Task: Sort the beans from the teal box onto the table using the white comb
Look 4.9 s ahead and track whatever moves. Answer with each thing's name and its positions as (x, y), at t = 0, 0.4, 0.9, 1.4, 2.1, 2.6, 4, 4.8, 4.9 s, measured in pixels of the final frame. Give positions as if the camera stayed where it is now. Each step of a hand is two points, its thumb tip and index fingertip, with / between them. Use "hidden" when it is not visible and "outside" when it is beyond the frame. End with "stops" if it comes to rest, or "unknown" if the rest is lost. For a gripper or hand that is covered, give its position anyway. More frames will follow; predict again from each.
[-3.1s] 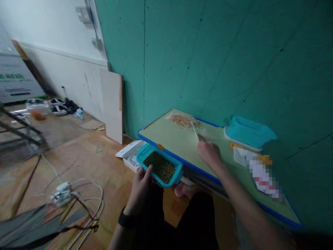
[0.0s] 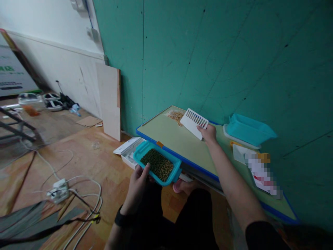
white slotted comb: (194, 123) (190, 122) (188, 119) (183, 118) (180, 120) (178, 121) (178, 126) (192, 133) (195, 135)
loose yellow beans: (176, 117) (174, 117) (172, 117) (175, 124) (172, 127) (171, 129) (169, 135) (178, 118) (178, 118)
right hand: (197, 127)/(199, 126) (194, 126)/(196, 126) (192, 123)/(193, 123) (187, 121)/(188, 119) (184, 123)/(187, 121) (183, 123)/(185, 122) (184, 130)/(186, 128) (197, 137)/(199, 136) (200, 139)/(201, 138)

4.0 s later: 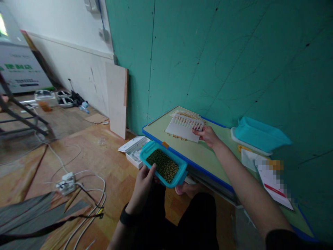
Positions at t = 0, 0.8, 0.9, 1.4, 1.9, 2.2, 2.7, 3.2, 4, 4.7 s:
white slotted comb: (185, 127) (199, 135) (202, 137) (205, 142) (195, 150) (203, 141) (200, 141) (187, 149) (198, 139) (196, 136)
loose yellow beans: (178, 137) (189, 119) stops
left hand: (158, 165)/(156, 170) (158, 164)/(157, 170) (158, 164)/(157, 169) (158, 164)/(157, 168) (157, 163)/(156, 167) (157, 162)/(155, 168) (156, 161)/(155, 166) (153, 159)/(152, 164) stops
right hand: (191, 132)/(192, 129) (204, 139)/(206, 138) (207, 142)/(209, 141) (211, 147)/(211, 146) (202, 156)/(202, 156) (208, 147)/(208, 146) (206, 145)/(206, 146) (195, 152)/(196, 153) (203, 143)/(204, 143) (201, 141)/(202, 141)

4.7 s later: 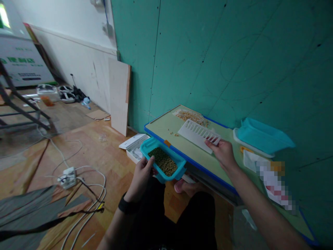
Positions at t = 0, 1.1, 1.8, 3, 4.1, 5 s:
white slotted comb: (198, 135) (191, 137) (180, 139) (178, 121) (188, 123) (217, 129)
left hand: (155, 156)/(154, 162) (155, 154)/(152, 160) (152, 153)/(150, 159) (158, 161)/(155, 165) (159, 162)/(156, 166) (156, 163)/(154, 163)
right hand: (203, 140)/(204, 141) (197, 141)/(198, 141) (187, 143)/(186, 143) (170, 122)/(167, 118) (181, 126)/(177, 122) (218, 137)/(219, 123)

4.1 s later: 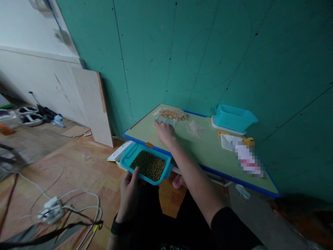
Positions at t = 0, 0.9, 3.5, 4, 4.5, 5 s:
teal box of green beans: (146, 164) (145, 164) hidden hidden (161, 184) (161, 186)
white slotted comb: (165, 122) (193, 121) (190, 120) (185, 118) (182, 116) (181, 118)
loose yellow beans: (173, 115) (173, 115) (173, 115) (168, 114) stops
right hand: (159, 126)/(156, 122) (195, 128)/(194, 115) (192, 122)/(191, 124) (187, 121)/(187, 126) (183, 122)/(184, 126) (183, 123)/(184, 128)

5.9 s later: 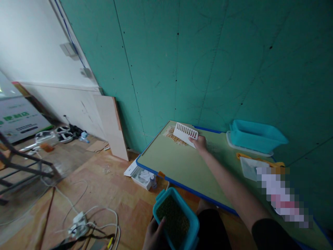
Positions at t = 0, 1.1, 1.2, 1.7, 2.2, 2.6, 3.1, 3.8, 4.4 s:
white slotted comb: (185, 134) (182, 134) (183, 134) (182, 134) (178, 134) (176, 133) (174, 134) (174, 138) (175, 139)
loose yellow beans: (175, 138) (175, 139) (176, 140) (175, 141) (175, 142) (174, 142) (172, 142) (173, 146) (173, 152)
right hand: (189, 138)/(190, 139) (186, 135)/(186, 135) (187, 136)/(187, 136) (186, 136)/(186, 137) (183, 136)/(183, 135) (180, 134)/(180, 133) (177, 135)/(177, 133) (177, 140)/(179, 139) (178, 141)/(179, 140)

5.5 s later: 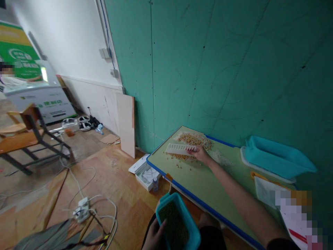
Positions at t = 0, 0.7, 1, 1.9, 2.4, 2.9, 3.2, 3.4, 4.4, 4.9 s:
teal box of green beans: (177, 223) (178, 224) (173, 224) (181, 222) (184, 226) (181, 216) (178, 210) stops
white slotted comb: (181, 150) (196, 144) (195, 148) (194, 155) (228, 183) (222, 181) (219, 181) (217, 180) (216, 179) (210, 188)
left hand: (165, 220)/(169, 216) (166, 220)/(168, 217) (160, 220)/(161, 217) (167, 213)/(169, 213) (172, 220)/(172, 214) unknown
right hand: (186, 151)/(186, 150) (199, 147)/(201, 147) (199, 152)/(200, 152) (200, 160)/(200, 162) (232, 191)/(234, 198) (228, 191)/(229, 194) (225, 190)/(226, 190) (224, 191)/(224, 190) (223, 190)/(223, 189) (219, 200)/(217, 195)

